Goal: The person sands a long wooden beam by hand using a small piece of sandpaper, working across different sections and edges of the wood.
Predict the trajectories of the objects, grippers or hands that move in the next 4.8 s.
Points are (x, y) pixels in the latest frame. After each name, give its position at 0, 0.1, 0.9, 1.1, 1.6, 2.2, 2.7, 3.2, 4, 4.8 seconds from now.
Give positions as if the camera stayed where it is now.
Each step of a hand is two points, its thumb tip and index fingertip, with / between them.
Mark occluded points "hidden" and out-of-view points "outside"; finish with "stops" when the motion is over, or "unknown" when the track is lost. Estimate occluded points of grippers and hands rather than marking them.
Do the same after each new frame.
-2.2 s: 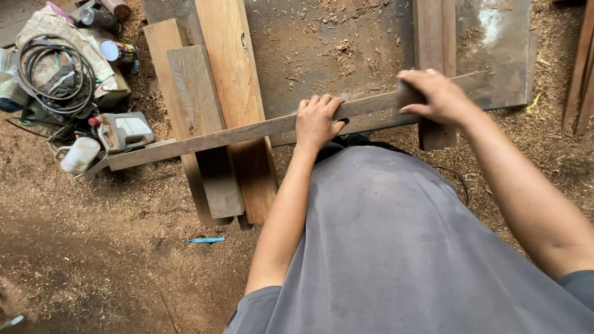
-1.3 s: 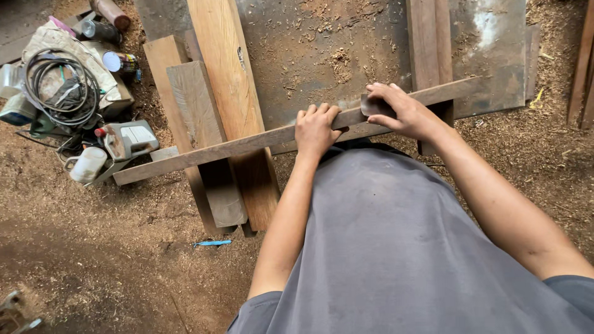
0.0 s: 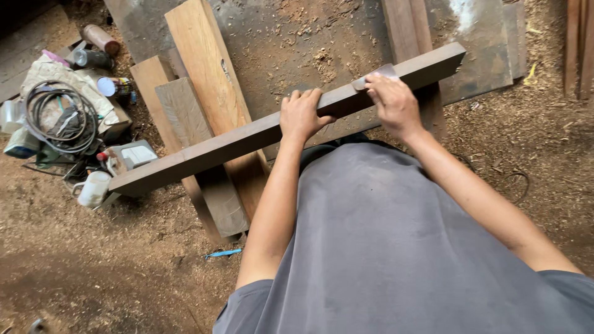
long dark wooden beam: (288, 123) (287, 125) (285, 129) (283, 126) (280, 117) (279, 116) (286, 130) (290, 125) (287, 118) (273, 128)
small piece of sandpaper: (373, 78) (389, 72) (375, 89) (408, 65) (391, 75) (383, 77) (394, 95) (376, 96) (361, 92) (348, 101)
left hand: (334, 121)/(319, 96) (333, 124)/(319, 92) (331, 125)/(324, 104) (333, 120)/(321, 98) (337, 121)/(324, 76) (329, 119)/(328, 75) (329, 127)/(342, 87) (344, 130)/(342, 94) (338, 115)/(325, 99) (323, 123)/(310, 109)
right hand: (378, 88)/(373, 80) (390, 77)/(384, 72) (380, 100)/(374, 93) (411, 70)/(409, 71) (392, 74)/(396, 77) (384, 89)/(384, 82) (399, 103)/(397, 93) (375, 115)/(378, 100) (362, 110)/(355, 74) (347, 121)/(344, 80)

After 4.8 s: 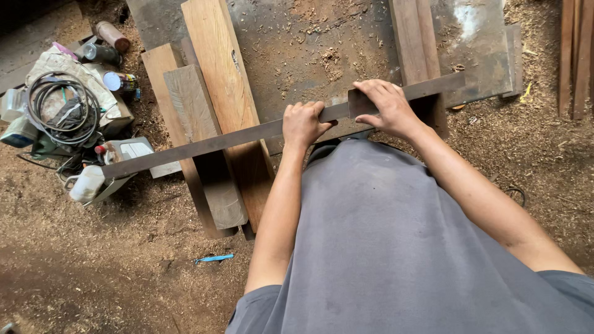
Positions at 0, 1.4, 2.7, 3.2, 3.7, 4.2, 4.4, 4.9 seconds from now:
long dark wooden beam: (284, 127) (268, 132) (271, 129) (269, 132) stops
small piece of sandpaper: (360, 103) (397, 103) (354, 102) (355, 101) (350, 104) (361, 100) (354, 103) (353, 103)
left hand: (333, 124)/(321, 110) (347, 126)/(334, 106) (341, 120)/(336, 100) stops
right hand: (358, 122)/(356, 82) (395, 122)/(400, 85) (355, 119)/(347, 83) (353, 120)/(349, 82) (354, 121)/(341, 85) (361, 118)/(353, 80) (356, 120)/(348, 83) (353, 120)/(343, 86)

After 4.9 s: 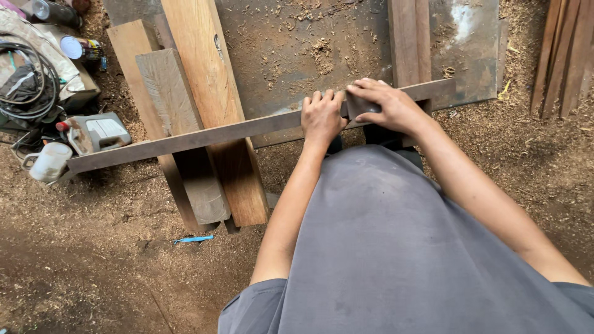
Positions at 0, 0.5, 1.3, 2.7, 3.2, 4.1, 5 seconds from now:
small piece of sandpaper: (358, 104) (361, 98) (384, 91) (363, 99) (365, 101) (361, 101) (346, 103)
left hand: (341, 115)/(339, 95) (342, 115)/(338, 98) (344, 115)/(338, 97) (344, 114)/(341, 97) (344, 117)/(342, 98) (293, 128)/(284, 109) (296, 127)/(284, 108)
right hand: (357, 121)/(350, 85) (361, 117)/(358, 78) (374, 112)/(378, 69) (365, 115)/(361, 76) (366, 119)/(362, 83) (356, 118)/(354, 77) (339, 121)/(338, 80)

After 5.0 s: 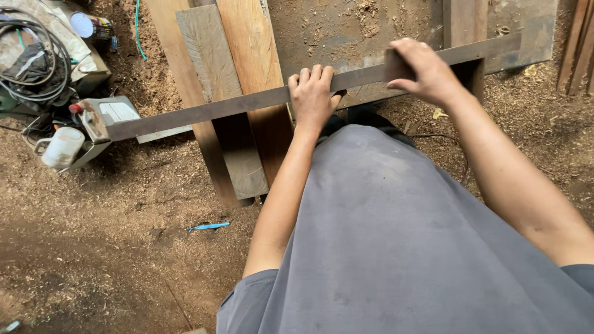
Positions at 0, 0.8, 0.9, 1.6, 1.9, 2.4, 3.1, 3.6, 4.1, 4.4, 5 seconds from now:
long dark wooden beam: (314, 88) (312, 87) (313, 87) (313, 84) (315, 85) (318, 83) (320, 86) (337, 88) (339, 88) (333, 87) (330, 83)
small piece of sandpaper: (397, 67) (354, 79) (360, 77) (382, 67) (373, 68) (384, 63) (407, 68) (388, 72) (388, 69) (398, 67) (377, 66)
left hand: (337, 96)/(329, 74) (336, 94)/(328, 72) (337, 94)/(328, 72) (336, 93)/(328, 71) (338, 93)/(329, 69) (341, 93)/(332, 69) (353, 92)/(344, 80) (362, 97)/(357, 80) (361, 91)/(353, 73) (363, 90)/(349, 78) (364, 82)/(348, 74)
right hand: (387, 87)/(391, 42) (353, 99)/(349, 59) (360, 96)/(357, 56) (377, 71)/(379, 52) (369, 80)/(372, 54) (383, 73)/(379, 45) (414, 80)/(403, 50) (394, 88)/(384, 51) (384, 89)/(383, 55) (399, 83)/(395, 54) (379, 71)/(374, 50)

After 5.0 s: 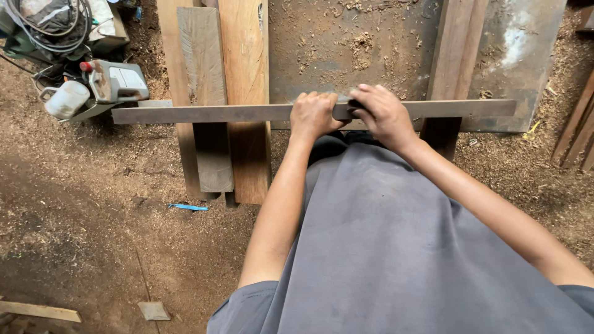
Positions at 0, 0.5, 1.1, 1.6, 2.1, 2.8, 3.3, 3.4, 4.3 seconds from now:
long dark wooden beam: (314, 111) (312, 112) (306, 109) (308, 110) (306, 107) (298, 108) (311, 105) (312, 105) (320, 102)
small piece of sandpaper: (355, 108) (346, 111) (361, 104) (366, 105) (368, 99) (371, 98) (349, 102) (347, 104) (389, 89)
left hand: (346, 117)/(332, 107) (343, 114)/(333, 102) (346, 118)/(332, 103) (346, 118)/(331, 107) (342, 117)/(329, 104) (337, 120)/(332, 96) (319, 116)/(316, 97) (319, 116)/(317, 97) (325, 113)/(313, 95)
right hand: (356, 113)/(354, 93) (349, 122)/(348, 100) (364, 114)/(357, 86) (366, 113)/(364, 77) (367, 110)/(365, 82) (367, 103)/(373, 80) (350, 116)/(344, 106) (347, 121)/(340, 110) (391, 96)/(391, 88)

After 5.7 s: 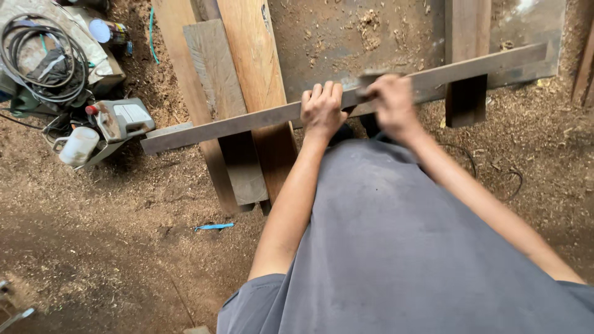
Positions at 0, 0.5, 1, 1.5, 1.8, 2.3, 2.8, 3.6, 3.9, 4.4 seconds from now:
long dark wooden beam: (343, 99) (342, 102) (337, 100) (340, 99) (340, 97) (335, 99) (336, 99) (334, 101) (336, 101) (330, 106)
small piece of sandpaper: (370, 83) (370, 88) (372, 83) (372, 84) (408, 67) (363, 86) (356, 87) (363, 85) (406, 75) (395, 87)
right hand: (380, 96)/(373, 90) (372, 103)/(370, 95) (374, 100)/(374, 93) (377, 101)/(374, 93) (398, 83)/(397, 78) (365, 103)/(363, 95) (363, 101)/(361, 93) (364, 101)/(362, 94) (400, 89)/(400, 83) (392, 100)/(389, 94)

